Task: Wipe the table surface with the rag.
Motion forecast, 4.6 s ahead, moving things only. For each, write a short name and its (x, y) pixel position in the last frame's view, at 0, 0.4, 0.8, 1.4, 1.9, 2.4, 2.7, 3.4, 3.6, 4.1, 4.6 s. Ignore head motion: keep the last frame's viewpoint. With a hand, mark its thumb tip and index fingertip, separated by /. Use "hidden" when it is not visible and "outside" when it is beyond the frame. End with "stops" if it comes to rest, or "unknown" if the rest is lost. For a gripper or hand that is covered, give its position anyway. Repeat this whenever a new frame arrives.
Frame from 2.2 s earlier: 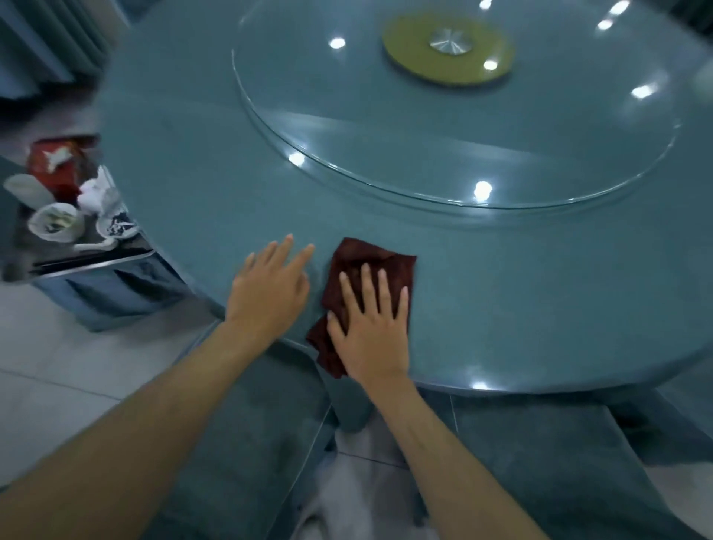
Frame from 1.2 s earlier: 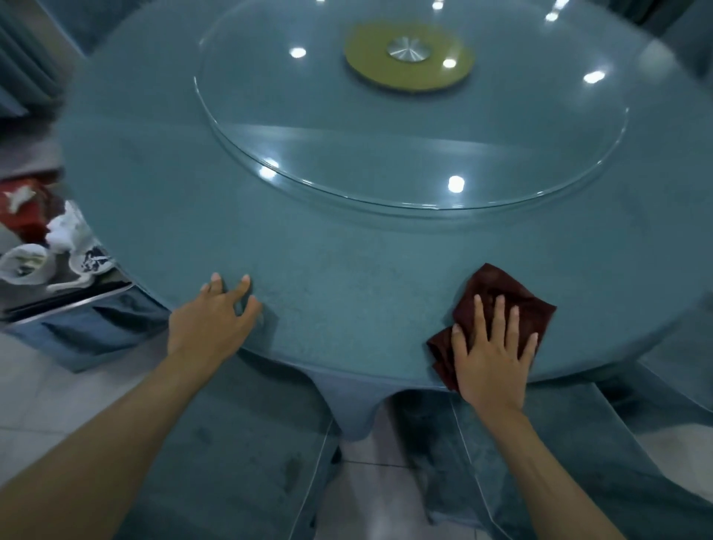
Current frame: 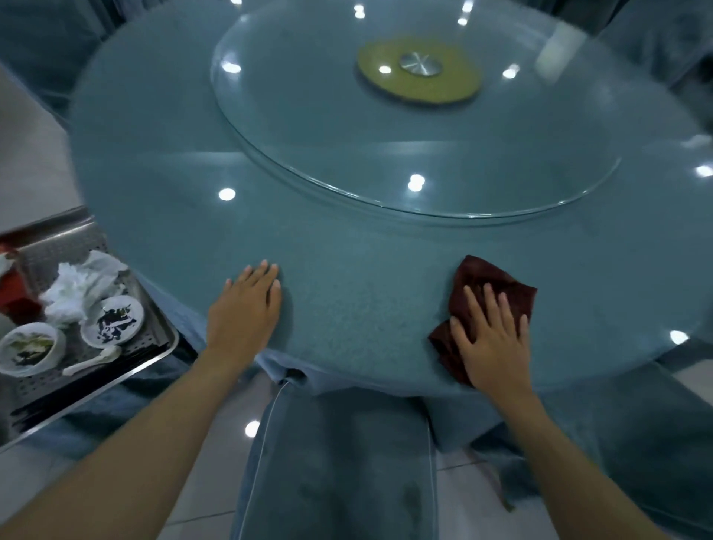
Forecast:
dark red rag: (483, 308) (502, 256) (339, 247) (483, 270) (344, 279) (207, 237) (327, 259) (331, 208) (285, 189) (149, 180) (94, 223)
left hand: (274, 286)/(269, 268) (278, 287)/(271, 269) (272, 287)/(267, 268) (273, 290)/(272, 269) (198, 268)/(217, 261) (126, 197)/(143, 188) (134, 218)/(155, 204) (149, 222)/(158, 207) (136, 215)/(152, 208) (49, 211)/(74, 192) (63, 213)/(55, 203)
right hand: (458, 324)/(473, 292) (474, 261)/(491, 239) (314, 261)/(326, 231) (454, 279)/(475, 259) (314, 287)/(345, 265) (175, 246)/(202, 219) (296, 264)/(327, 246) (303, 214)/(328, 195) (256, 195)/(280, 175) (122, 194)/(133, 171) (81, 255)/(86, 232)

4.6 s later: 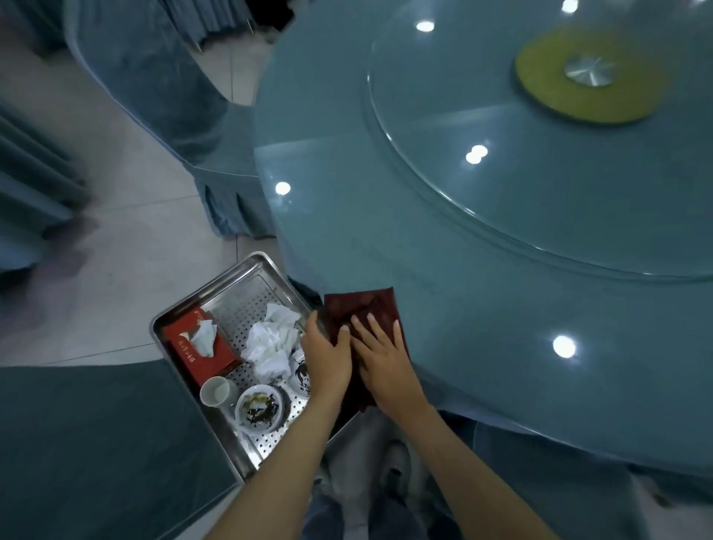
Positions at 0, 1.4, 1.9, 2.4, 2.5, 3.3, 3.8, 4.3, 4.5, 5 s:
dark red rag: (361, 325) (237, 332) (210, 365) (158, 355) (145, 371) (173, 414) (217, 351) (196, 400) (201, 401) (202, 382)
left hand: (344, 324)/(322, 309) (184, 306)/(176, 275) (114, 323)/(144, 314) (79, 337)/(106, 356) (91, 336)/(126, 342) (101, 436)/(85, 406) (138, 418)/(137, 413) (149, 394)/(155, 400) (155, 408)/(139, 396) (175, 425)/(172, 398)
right hand: (359, 358)/(347, 330) (244, 322)/(274, 255) (283, 317)/(283, 309) (221, 321)/(280, 277) (155, 351)/(222, 291) (226, 340)/(249, 332) (271, 326)/(287, 321) (236, 350)/(243, 354) (235, 350)/(239, 353) (243, 353)/(241, 359)

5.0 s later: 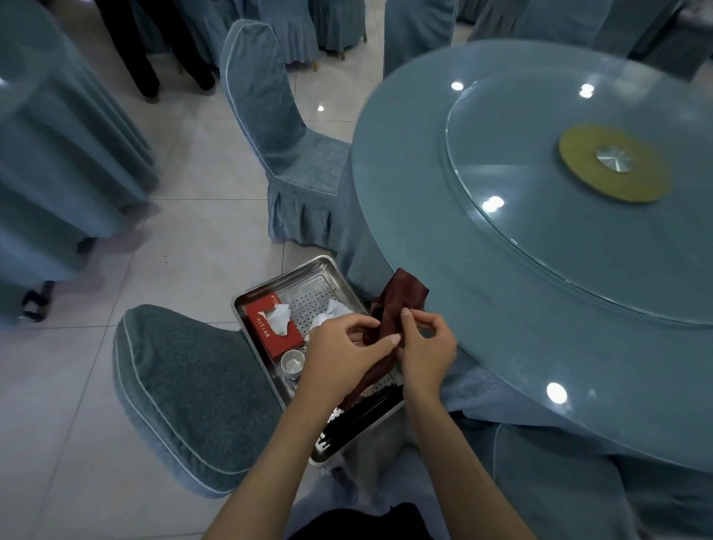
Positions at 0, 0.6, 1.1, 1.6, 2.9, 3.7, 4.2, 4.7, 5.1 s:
dark red rag: (391, 321) (334, 348) (327, 337) (334, 311) (317, 308) (373, 288) (395, 271) (325, 308) (330, 277)
left hand: (393, 337)/(381, 324) (331, 338)/(344, 326) (305, 332)/(314, 321) (288, 298)/(284, 276) (323, 282)/(318, 268) (338, 313)/(335, 312) (345, 300)/(349, 284) (330, 257)/(339, 255) (298, 236)/(305, 229)
right hand: (407, 310)/(406, 313) (403, 325)/(371, 292) (379, 318)/(386, 309) (390, 276)/(400, 258) (322, 285)/(320, 261) (382, 240)/(377, 236) (439, 212)/(436, 209) (420, 281)/(432, 278) (419, 269)/(399, 264)

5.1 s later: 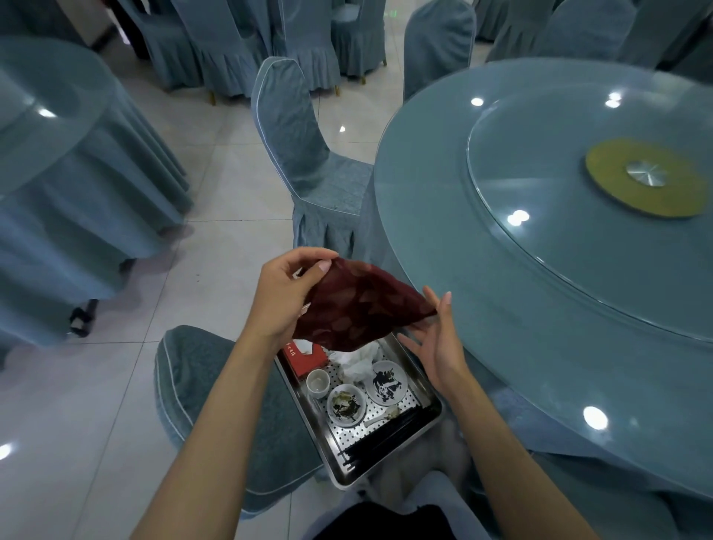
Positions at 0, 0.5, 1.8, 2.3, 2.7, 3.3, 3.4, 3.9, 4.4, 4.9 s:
dark red rag: (356, 303) (351, 311) (351, 316) (358, 324) (353, 308) (360, 304) (364, 312) (360, 318) (360, 307) (352, 324)
left hand: (327, 264)/(334, 258) (302, 274)/(309, 262) (291, 277)/(309, 287) (310, 301)/(316, 282) (318, 325)/(306, 256) (329, 330)/(309, 246) (335, 340)/(312, 254) (340, 341)/(309, 263) (362, 290)/(341, 272) (350, 302)/(350, 297)
right hand: (444, 295)/(424, 288) (406, 295)/(417, 273) (418, 289)/(403, 281) (415, 292)/(400, 287) (401, 309)/(399, 255) (407, 291)/(415, 246) (410, 294)/(408, 269) (398, 328)/(394, 278) (359, 344)/(367, 278) (415, 305)/(385, 281)

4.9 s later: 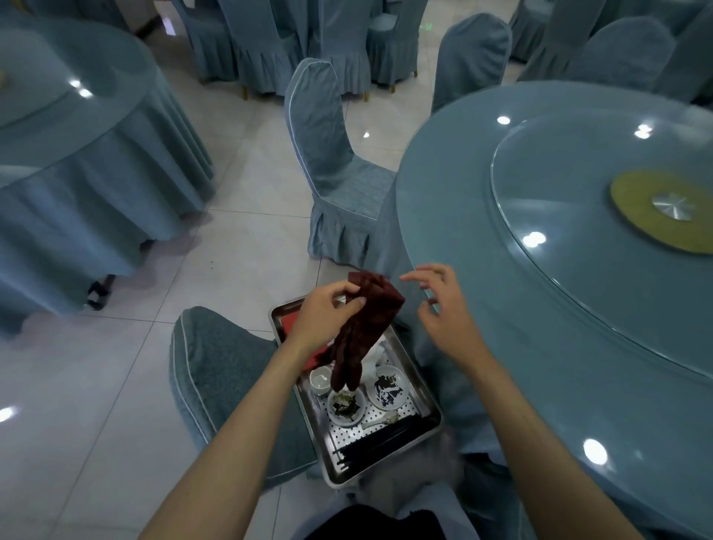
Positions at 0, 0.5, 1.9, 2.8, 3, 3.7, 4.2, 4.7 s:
dark red rag: (365, 321) (347, 326) (361, 320) (351, 300) (348, 303) (346, 309) stops
left hand: (365, 299)/(366, 294) (340, 307)/(340, 307) (356, 314)/(319, 289) (344, 299)/(339, 284) (339, 301)/(341, 287) (341, 314)/(335, 300) (344, 313)/(336, 299) (324, 352)/(312, 335)
right hand: (428, 309)/(402, 281) (379, 321)/(382, 310) (375, 310)/(371, 296) (361, 283)/(354, 270) (360, 297)/(360, 270) (358, 307)/(352, 297) (358, 311)/(353, 298) (388, 337)/(383, 324)

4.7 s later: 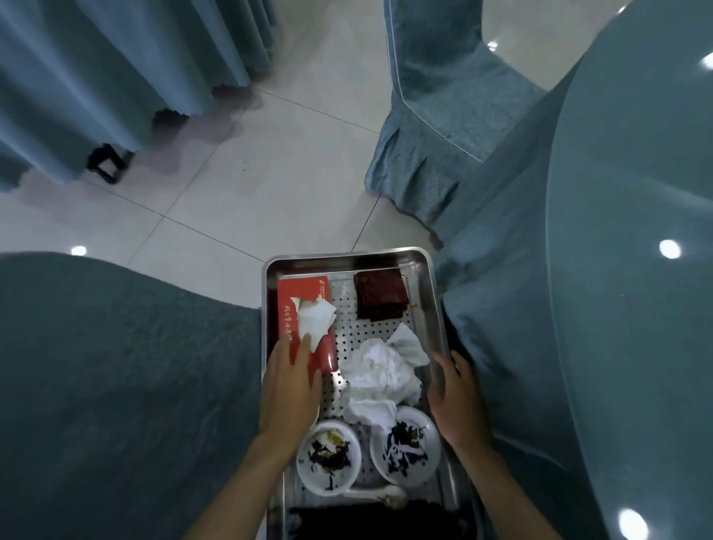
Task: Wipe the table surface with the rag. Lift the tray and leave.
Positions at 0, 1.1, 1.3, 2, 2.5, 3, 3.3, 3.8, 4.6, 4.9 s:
dark red rag: (381, 293) (381, 293) (381, 288) (357, 273) (367, 201) outside outside outside outside outside
metal tray with dishes: (362, 395) (362, 394) (363, 392) (335, 421) (331, 427) (196, 379) (57, 327) (73, 188) outside outside
left hand: (318, 371)/(307, 336) (283, 409)/(284, 410) (277, 414)/(279, 409) (147, 492)/(156, 475) outside unknown
right hand: (435, 382)/(433, 354) (451, 406)/(458, 391) (456, 405)/(463, 389) (488, 465)/(485, 440) outside outside unknown

